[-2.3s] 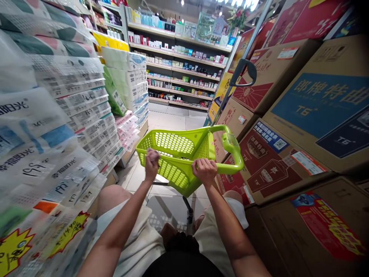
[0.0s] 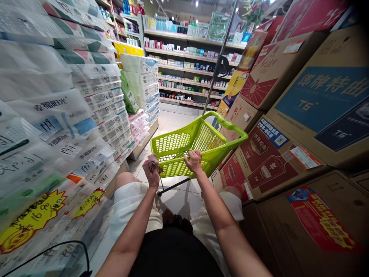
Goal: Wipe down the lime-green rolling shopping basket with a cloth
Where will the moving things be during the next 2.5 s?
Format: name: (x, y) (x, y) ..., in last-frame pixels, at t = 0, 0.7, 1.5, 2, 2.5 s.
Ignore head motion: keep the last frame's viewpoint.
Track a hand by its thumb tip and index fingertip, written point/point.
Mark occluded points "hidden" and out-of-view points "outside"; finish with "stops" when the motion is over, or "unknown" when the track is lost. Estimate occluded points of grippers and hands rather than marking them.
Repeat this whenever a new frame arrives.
small pinkish-grey cloth: (153, 163) (163, 161) (159, 157) (154, 148) (159, 156)
left hand: (156, 167)/(156, 161) (159, 162)/(163, 157) (155, 160)/(158, 152) (157, 152)/(158, 144) (157, 157)/(160, 153)
right hand: (184, 156)/(186, 159) (186, 161)/(186, 166) stops

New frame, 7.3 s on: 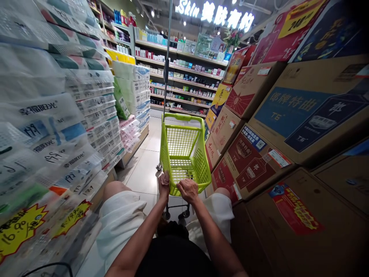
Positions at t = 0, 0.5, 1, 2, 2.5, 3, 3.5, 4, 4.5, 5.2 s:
small pinkish-grey cloth: hidden hidden (165, 171) (167, 160) (168, 158) (163, 148) (158, 144) (153, 135) (150, 137) (145, 140)
right hand: (177, 183)/(180, 188) (178, 186)/(182, 191) (182, 189)/(185, 194) (184, 189)/(187, 196) (193, 188)/(193, 195) (181, 182)/(181, 182) (176, 177)/(177, 178) (176, 177)/(177, 179) (180, 175)/(179, 176) (180, 174)/(178, 174)

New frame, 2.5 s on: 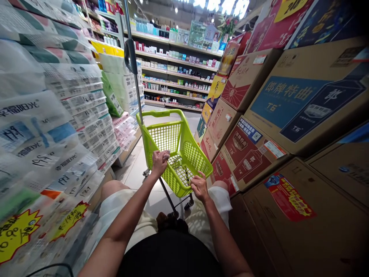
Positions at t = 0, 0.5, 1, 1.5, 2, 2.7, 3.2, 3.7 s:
small pinkish-grey cloth: (164, 156) (158, 146) (154, 142) (148, 134) (145, 135) (140, 138) (148, 144) (157, 149)
left hand: (168, 162)/(170, 159) (161, 151)/(163, 148) (156, 147)/(158, 143) (150, 138)/(151, 136) (147, 137)/(144, 132) (143, 140)/(141, 138) unknown
right hand: (191, 184)/(192, 190) (179, 179)/(179, 179) (174, 174)/(175, 175) (174, 174)/(175, 177) (177, 172)/(177, 173) (177, 171)/(176, 172) stops

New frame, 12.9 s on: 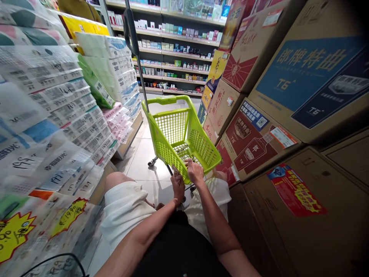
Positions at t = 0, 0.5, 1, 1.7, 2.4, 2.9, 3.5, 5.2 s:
small pinkish-grey cloth: hidden (177, 176) (185, 185) (180, 180) (176, 175) (178, 175) (179, 179) (178, 175)

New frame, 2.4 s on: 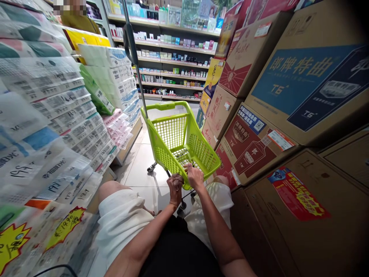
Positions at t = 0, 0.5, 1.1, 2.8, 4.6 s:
small pinkish-grey cloth: (177, 181) (179, 180) (180, 185) (179, 180) (173, 173)
left hand: (181, 182)/(178, 179) (183, 184)/(180, 180) (187, 189)/(185, 189) (182, 181)/(180, 180) (176, 171)/(172, 171)

